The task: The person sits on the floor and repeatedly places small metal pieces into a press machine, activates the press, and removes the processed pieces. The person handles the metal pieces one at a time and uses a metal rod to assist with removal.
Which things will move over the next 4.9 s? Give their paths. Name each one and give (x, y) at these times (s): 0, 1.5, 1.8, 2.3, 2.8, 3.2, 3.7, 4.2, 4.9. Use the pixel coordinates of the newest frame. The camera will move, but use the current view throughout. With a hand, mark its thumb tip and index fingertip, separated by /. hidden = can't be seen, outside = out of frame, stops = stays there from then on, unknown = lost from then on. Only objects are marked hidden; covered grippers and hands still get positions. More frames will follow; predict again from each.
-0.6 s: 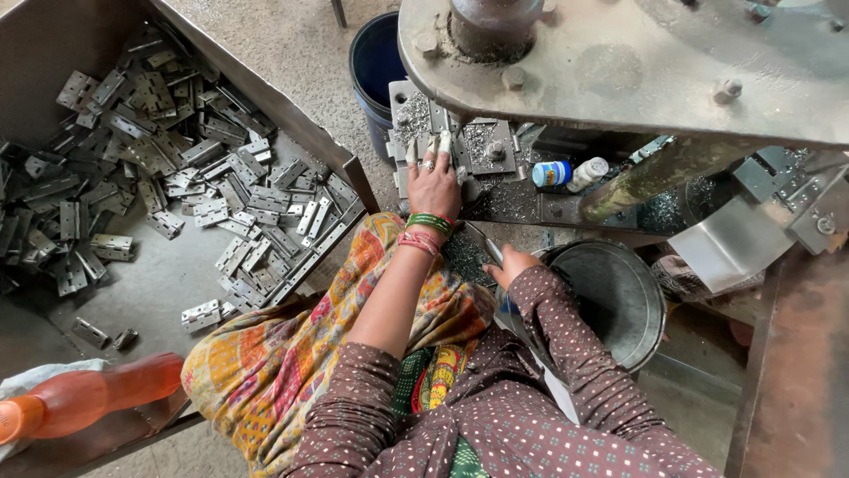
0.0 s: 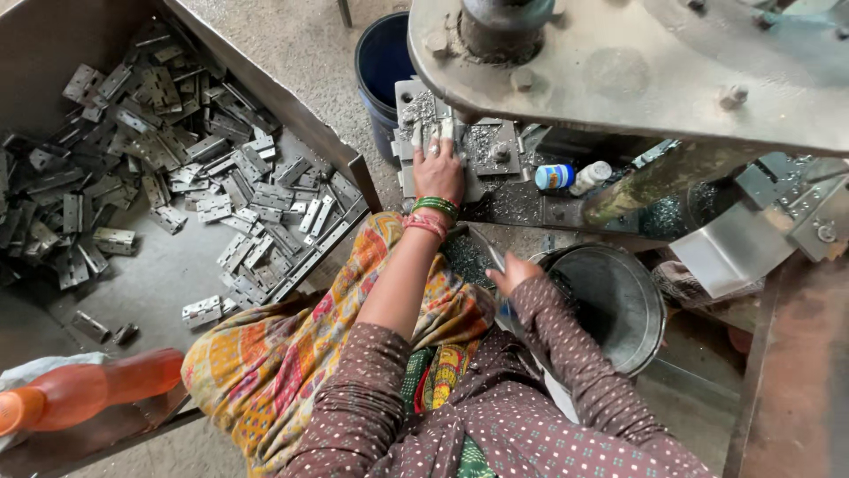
metal rod: (492, 255) (491, 256) (489, 249) (489, 251) (492, 251) (490, 266) (491, 267) (493, 263) (521, 246)
metal hinge: (444, 122) (445, 118) (443, 179) (434, 156) (448, 139) (447, 128) (448, 118) (447, 117) (313, 210)
left hand: (454, 162)/(453, 159) (452, 157)/(450, 162) (460, 208)/(457, 191) (447, 183)/(442, 159) (458, 185)/(454, 169) (456, 178)/(453, 174) (458, 166)/(455, 163) (457, 161)/(453, 160) (340, 215)/(316, 205)
right hand: (490, 276)/(508, 271) (492, 276)/(508, 270) (486, 272)/(508, 262) (486, 274)/(505, 266) (489, 274)/(510, 263) (489, 280)/(503, 275) (489, 280)/(504, 270) (491, 277)/(504, 272) (517, 267)/(539, 261)

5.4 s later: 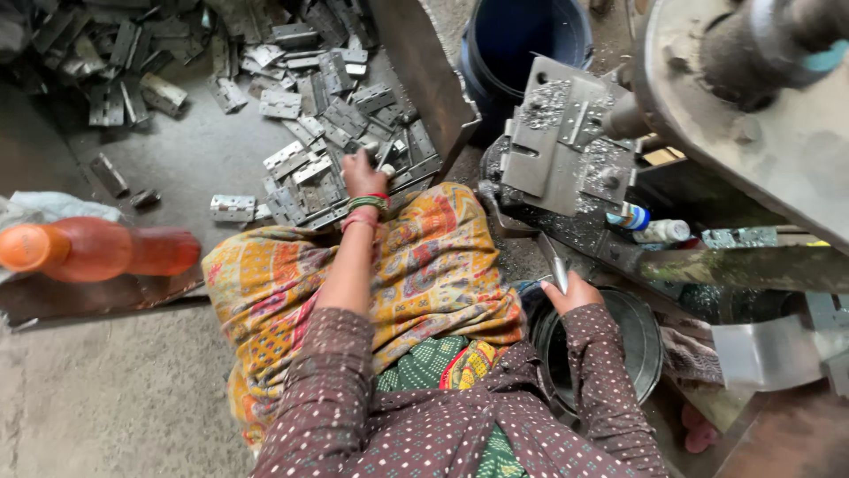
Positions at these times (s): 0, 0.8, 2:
metal rod: (556, 266) (530, 258) (516, 269)
metal hinge: (358, 151) (537, 157) (544, 119)
left hand: (389, 160)/(368, 141) (531, 209)/(531, 195) (530, 173)/(527, 170)
right hand: (543, 284)/(564, 285) (515, 276)/(540, 274) (504, 279)/(526, 272)

